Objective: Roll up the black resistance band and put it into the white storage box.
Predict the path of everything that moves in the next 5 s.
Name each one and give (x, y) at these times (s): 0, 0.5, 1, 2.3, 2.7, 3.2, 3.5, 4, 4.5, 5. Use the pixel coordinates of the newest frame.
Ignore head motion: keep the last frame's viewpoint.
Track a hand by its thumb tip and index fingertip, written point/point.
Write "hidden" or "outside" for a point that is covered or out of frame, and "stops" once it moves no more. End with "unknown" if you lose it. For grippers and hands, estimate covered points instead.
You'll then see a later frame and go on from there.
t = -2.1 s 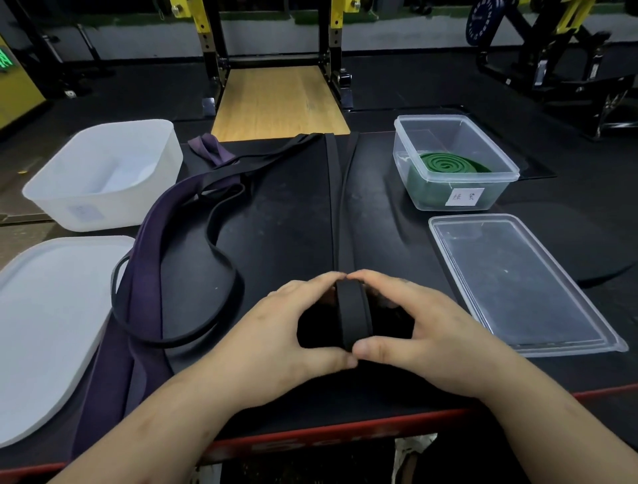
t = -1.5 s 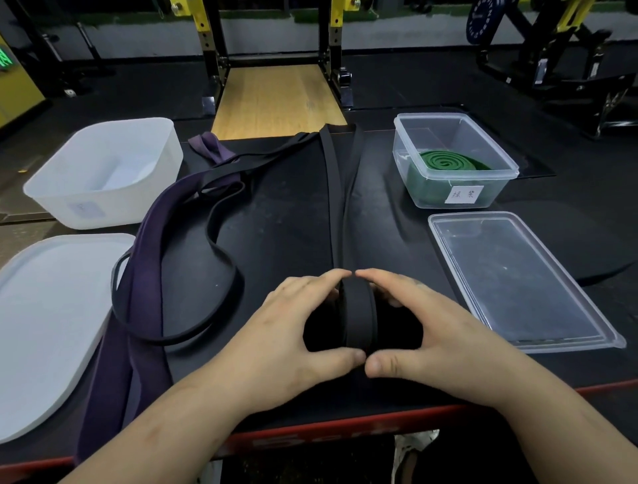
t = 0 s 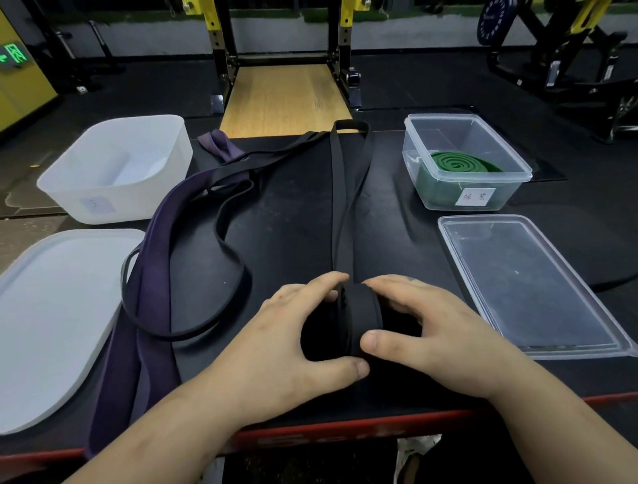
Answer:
black resistance band: (360, 314) (350, 297) (352, 303) (348, 312) (354, 313) (362, 317) (347, 299) (358, 307) stops
left hand: (371, 376)/(363, 278) (360, 338)/(346, 255) (362, 355)/(351, 264) (364, 372)/(358, 273) (364, 370)/(352, 266) (366, 364)/(356, 274) (364, 351)/(354, 276) stops
right hand: (364, 343)/(346, 293) (350, 344)/(341, 264) (355, 341)/(347, 267) (365, 241)/(359, 243) (323, 214)/(321, 196) (365, 153)/(377, 141) unknown

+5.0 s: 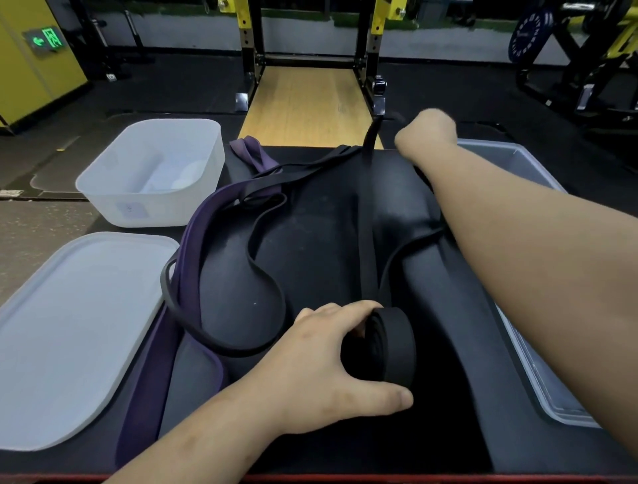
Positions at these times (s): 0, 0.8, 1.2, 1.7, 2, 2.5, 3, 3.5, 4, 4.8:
black resistance band: (393, 342) (392, 338) (392, 346) (389, 362) (397, 374) (394, 363) (400, 363) (394, 361) (390, 354) (387, 366)
left hand: (416, 405)/(402, 320) (412, 405)/(393, 308) (408, 407)/(393, 306) (406, 428)/(394, 314) (411, 440)/(398, 324) (411, 434)/(398, 319) (410, 447)/(396, 308) (412, 439)/(408, 322) (407, 424)/(413, 330) (411, 450)/(395, 323)
right hand: (411, 132)/(416, 131) (375, 227)/(393, 235) (369, 234)/(370, 214) (356, 292)/(369, 259) (378, 310)/(371, 278) (397, 424)/(381, 332) (403, 410)/(384, 326) (393, 393)/(377, 324) (395, 385)/(381, 324) (376, 319)/(372, 274)

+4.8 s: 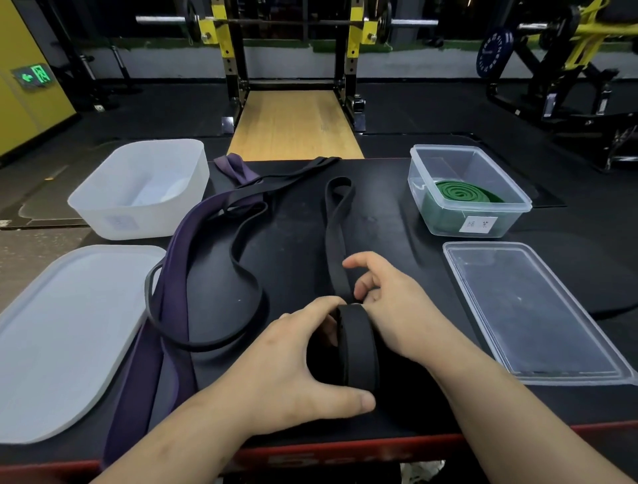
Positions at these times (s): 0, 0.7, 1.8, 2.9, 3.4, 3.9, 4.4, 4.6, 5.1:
black resistance band: (357, 343) (357, 335) (353, 328) (357, 334) (351, 330) (352, 330) (356, 337) (355, 345) (351, 337)
left hand: (375, 408)/(359, 302) (372, 394)/(359, 301) (373, 372)/(368, 304) (369, 415)/(352, 299) (365, 396)/(357, 296) (369, 395)/(354, 284) (365, 383)/(360, 299) (359, 419)/(358, 304) (370, 397)/(353, 297)
right hand: (348, 306)/(342, 266) (361, 313)/(344, 277) (369, 408)/(346, 290) (347, 391)/(329, 309) (346, 375)/(330, 308) (353, 397)/(335, 292) (357, 407)/(340, 300) (356, 390)/(338, 309) (355, 392)/(341, 295)

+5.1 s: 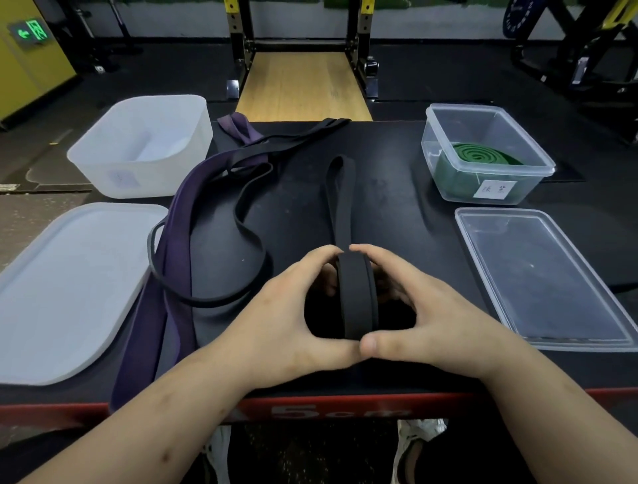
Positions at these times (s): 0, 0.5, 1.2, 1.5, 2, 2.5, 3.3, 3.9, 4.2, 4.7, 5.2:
black resistance band: (357, 293) (355, 290) (357, 286) (359, 287) (350, 290) (350, 285) (359, 288) (360, 284) (357, 279) (361, 275) (359, 257)
left hand: (374, 352)/(360, 254) (362, 353)/(354, 247) (365, 340)/(362, 252) (368, 342)/(364, 258) (367, 353)/(357, 247) (364, 337)/(361, 254) (368, 351)/(370, 253) (375, 337)/(377, 248) (374, 339)/(376, 260) (382, 335)/(386, 273) (385, 296)/(373, 286)
right hand: (360, 346)/(348, 252) (353, 329)/(347, 250) (357, 331)/(346, 253) (359, 331)/(346, 252) (354, 320)/(341, 251) (353, 326)/(341, 247) (364, 317)/(346, 254) (357, 347)/(350, 243) (358, 299)/(349, 252) (361, 295)/(360, 229) (368, 226)/(361, 236)

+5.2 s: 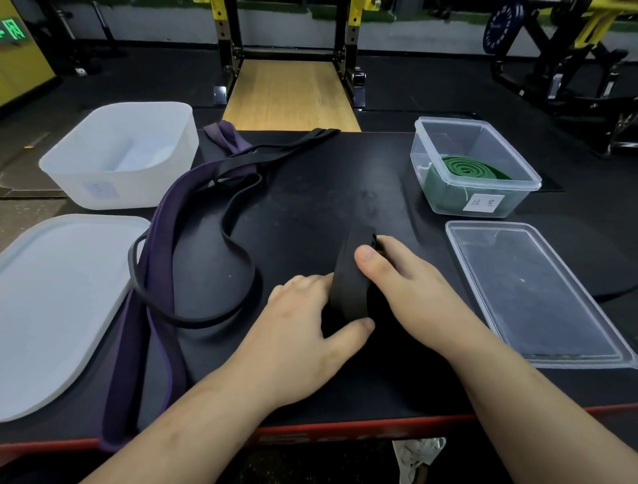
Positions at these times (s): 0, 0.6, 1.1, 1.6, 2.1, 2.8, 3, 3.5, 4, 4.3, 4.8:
black resistance band: (352, 276) (358, 277) (343, 286) (349, 286) (358, 291) (361, 289) (363, 288) (356, 287) (341, 281) (267, 220) (113, 122)
left hand: (379, 318)/(367, 306) (358, 295)/(365, 291) (337, 301)/(315, 244) (330, 295)/(330, 247) (337, 301)/(355, 253) (349, 306)/(358, 258) (352, 307)/(357, 257) (336, 302)/(343, 254) (334, 293)/(337, 246) (253, 230)/(262, 190) (88, 127)/(103, 113)
right hand: (361, 245)/(353, 253) (338, 267)/(368, 247) (357, 272)/(359, 229) (370, 273)/(366, 245) (403, 271)/(378, 251) (402, 269)/(375, 243) (398, 263)/(368, 235) (340, 333)/(351, 248) (328, 322)/(338, 252) (248, 257)/(262, 196) (91, 144)/(124, 123)

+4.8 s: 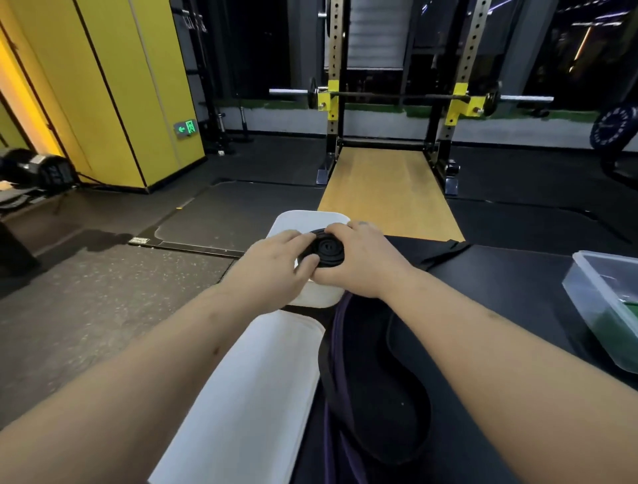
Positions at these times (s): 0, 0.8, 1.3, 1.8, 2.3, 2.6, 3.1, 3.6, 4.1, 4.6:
black resistance band: (325, 250) (303, 272) (304, 273) (313, 273) stops
black resistance band: (389, 344) (389, 344) (389, 344) (389, 344) (389, 344) (389, 344) (449, 391) (517, 393) (509, 433) (514, 413)
left hand: (312, 255)/(316, 240) (276, 282)/(275, 291) (281, 277)/(272, 293) (296, 279)/(298, 280) (344, 345)/(346, 334) (352, 411)/(358, 383) (392, 448)/(393, 420) (444, 466)/(436, 442) (482, 426)/(495, 430) (534, 465)/(537, 461)
right hand: (313, 269)/(325, 246) (304, 278)/(318, 271) (315, 280)/(315, 273) (320, 264)/(317, 268) (376, 370)/(366, 336) (379, 483)/(402, 445) (450, 462)/(467, 483) outside/(624, 474) outside (512, 377)/(505, 409)

